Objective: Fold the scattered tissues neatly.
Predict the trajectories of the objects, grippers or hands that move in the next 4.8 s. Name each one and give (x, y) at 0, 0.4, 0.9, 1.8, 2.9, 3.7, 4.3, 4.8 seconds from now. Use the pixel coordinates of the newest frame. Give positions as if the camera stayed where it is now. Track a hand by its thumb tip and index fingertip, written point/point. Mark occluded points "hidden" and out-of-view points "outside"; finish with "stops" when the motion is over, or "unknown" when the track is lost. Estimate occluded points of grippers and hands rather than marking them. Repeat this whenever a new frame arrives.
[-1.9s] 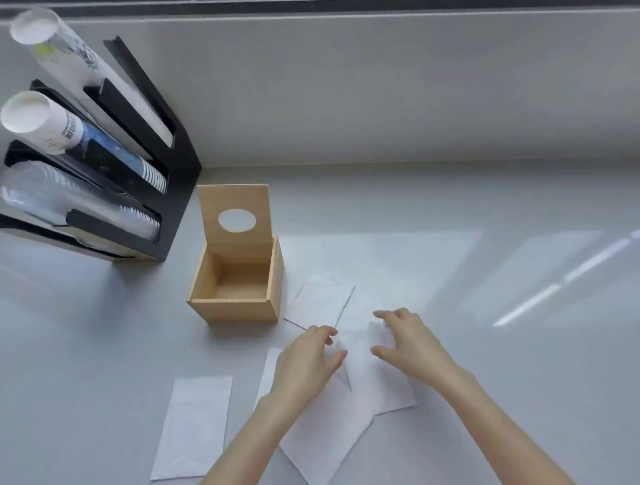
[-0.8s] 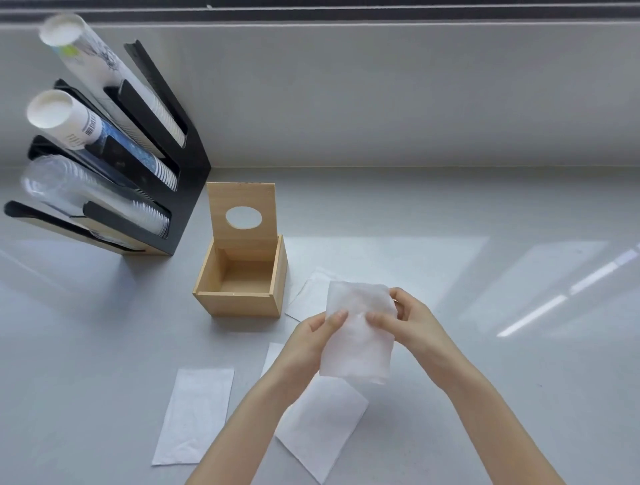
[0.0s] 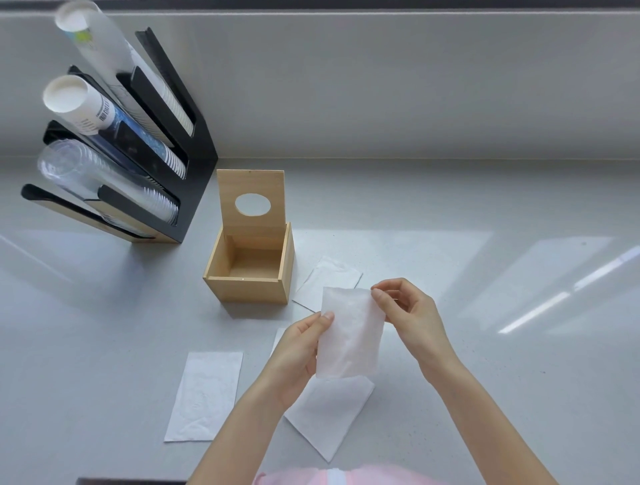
white folded tissue: (350, 332) (348, 336) (306, 364) (225, 392) hidden hidden hidden hidden
white folded tissue: (328, 406) (328, 406) (328, 406) (322, 407) (231, 395) (218, 394) (212, 393) (189, 396)
white folded tissue: (279, 338) (279, 338) (279, 338) (279, 338) (279, 338) (279, 338) (272, 367) (191, 397)
left hand: (333, 312)/(355, 315) (331, 319)/(349, 316) (293, 346)/(310, 343) (218, 374)/(238, 371) (212, 362)/(243, 369) (201, 379)/(223, 381) (193, 379)/(216, 378) (193, 374)/(222, 370)
right hand: (372, 290)/(370, 292) (372, 295)/(370, 299) (339, 314)/(334, 309) (334, 367)/(341, 366) (232, 346)/(226, 352) (296, 350)/(307, 323) (297, 346)/(299, 341) (220, 366)/(223, 358)

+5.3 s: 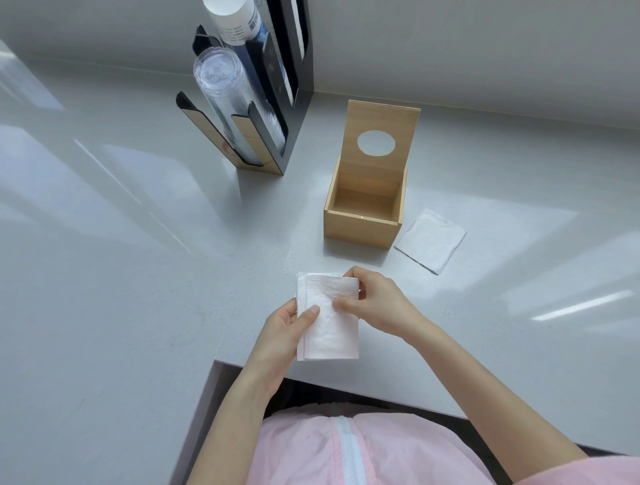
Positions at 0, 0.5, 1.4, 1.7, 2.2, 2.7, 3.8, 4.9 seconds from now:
white folded tissue: (331, 317) (257, 305) (229, 270) (228, 261) hidden hidden hidden hidden
white folded tissue: (314, 297) (314, 297) (300, 285) (244, 243) (273, 283) (285, 284) (402, 269) hidden
white folded tissue: (431, 241) (431, 241) (431, 241) (431, 241) (431, 241) (431, 241) (427, 238) (384, 271)
left hand: (319, 304)/(331, 299) (274, 296)/(283, 285) (266, 276)/(274, 266) (275, 276)/(286, 267) (280, 268)/(298, 271) (291, 275)/(307, 275) (368, 272)/(383, 271) (375, 269)/(385, 268)
right hand: (333, 298)/(341, 292) (333, 282)/(338, 272) (330, 275)/(328, 262) (307, 245)/(305, 231) (305, 271)/(304, 263) (313, 270)/(313, 261) (443, 238)/(461, 225) (395, 267)/(392, 254)

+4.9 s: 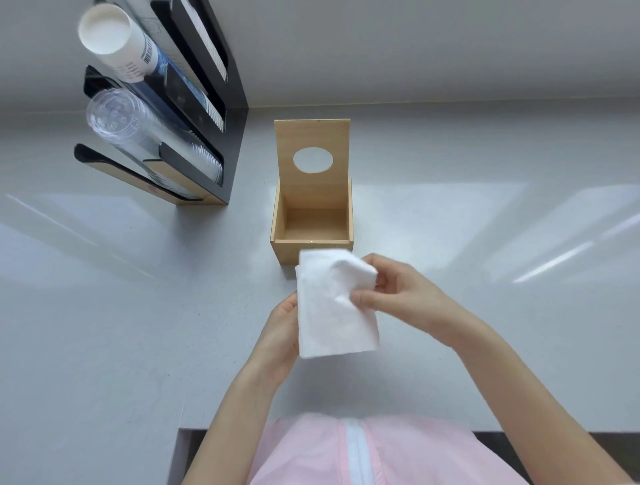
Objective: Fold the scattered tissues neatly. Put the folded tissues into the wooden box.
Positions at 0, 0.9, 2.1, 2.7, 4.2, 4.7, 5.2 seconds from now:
white folded tissue: (338, 303) (338, 312) (332, 293) (324, 248) (320, 228) (315, 224) (314, 228)
left hand: (331, 299)/(343, 294) (327, 301)/(337, 294) (312, 289)/(316, 273) (290, 241)/(295, 229) (289, 217)/(296, 209) (303, 227)/(288, 243) (301, 222)/(303, 209)
right hand: (348, 297)/(342, 284) (351, 297)/(357, 282) (350, 302)/(343, 291) (357, 237)/(354, 238) (345, 209)/(336, 209) (323, 226)/(329, 237) (331, 230)/(325, 220)

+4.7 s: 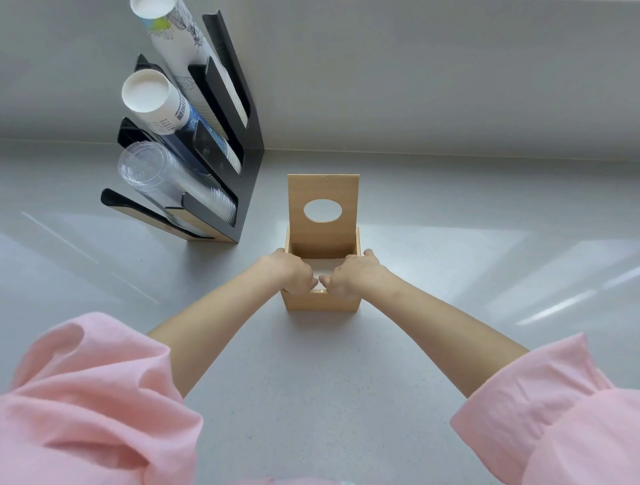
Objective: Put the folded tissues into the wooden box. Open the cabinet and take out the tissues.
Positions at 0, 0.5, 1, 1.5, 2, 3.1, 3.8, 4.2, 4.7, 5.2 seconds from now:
white cabinet door: hidden hidden hidden hidden (319, 458) (319, 458) (319, 458) outside outside outside
left hand: (311, 273)/(294, 287) (310, 270)/(312, 256) (289, 339)/(289, 302) (283, 399)/(274, 358) outside outside outside/(347, 464) outside outside outside
right hand: (331, 274)/(335, 283) (339, 280)/(333, 268) (327, 349)/(340, 298) (323, 403)/(339, 346) outside/(391, 466) outside outside/(390, 461) outside outside outside

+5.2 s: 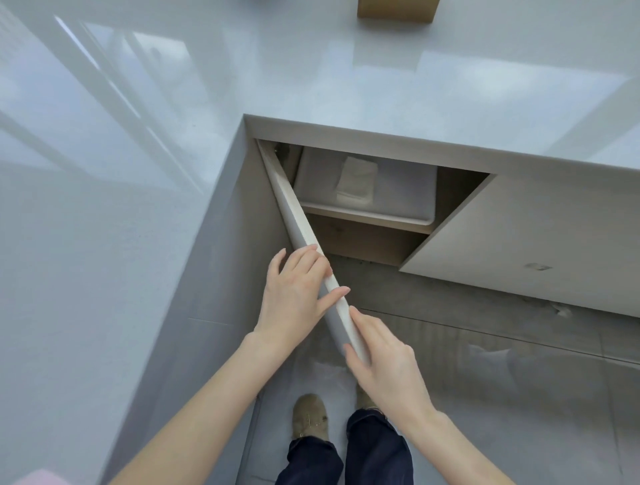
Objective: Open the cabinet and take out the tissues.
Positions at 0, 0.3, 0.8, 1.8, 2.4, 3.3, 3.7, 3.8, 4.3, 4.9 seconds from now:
white cabinet door: (308, 262) (285, 270) (271, 273) (274, 203) stops
stack of white tissues: (357, 180) (357, 180) (357, 180) (357, 180) (357, 180) (360, 181) (365, 182) (364, 187) (359, 226) (405, 147)
left hand: (343, 287)/(323, 283) (287, 296)/(289, 276) (272, 292)/(277, 268) (356, 227)/(338, 193) (349, 217)/(332, 189) (351, 192)/(343, 185) (356, 193)/(348, 190) (356, 191)/(341, 190) (349, 205)/(352, 211) (389, 114)/(379, 125)
right hand: (341, 341)/(345, 303) (272, 372)/(290, 317) (242, 376)/(267, 317) (380, 247)/(388, 213) (369, 228)/(379, 199) (361, 184)/(370, 189) (360, 190)/(369, 191) (359, 195)/(365, 193) (359, 234)/(357, 232) (440, 146)/(425, 147)

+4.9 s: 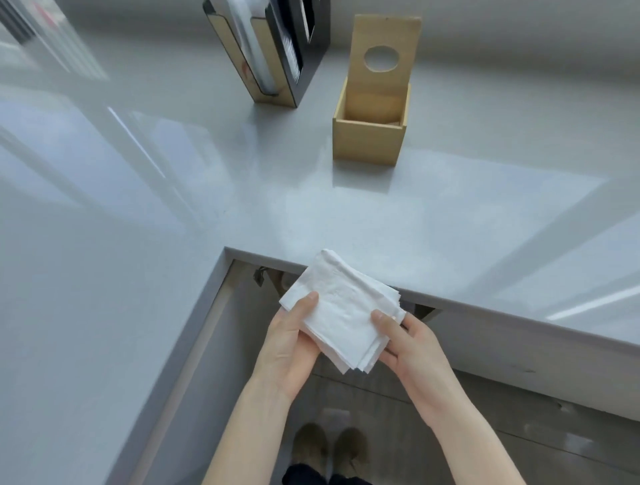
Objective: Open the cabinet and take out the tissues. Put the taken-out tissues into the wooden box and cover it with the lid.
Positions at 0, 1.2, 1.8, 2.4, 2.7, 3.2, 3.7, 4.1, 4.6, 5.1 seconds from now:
stack of white tissues: (342, 311) (337, 139) (372, 95) (377, 87) (373, 94) (371, 111) (372, 109) (372, 117) (371, 119) (369, 112)
left hand: (324, 290)/(329, 278) (314, 126)/(318, 127) (344, 86)/(346, 86) (352, 80)/(348, 83) (350, 88)/(342, 90) (351, 107)/(351, 103) (346, 104)/(352, 100) (355, 122)/(349, 120) (349, 120)/(356, 121) (356, 65)/(361, 59)
right hand: (373, 311)/(365, 303) (371, 135)/(368, 139) (403, 90)/(402, 91) (408, 81)/(410, 87) (404, 88)/(407, 93) (400, 111)/(391, 111) (404, 97)/(399, 92) (398, 119)/(388, 125) (392, 124)/(385, 123) (408, 62)/(404, 58)

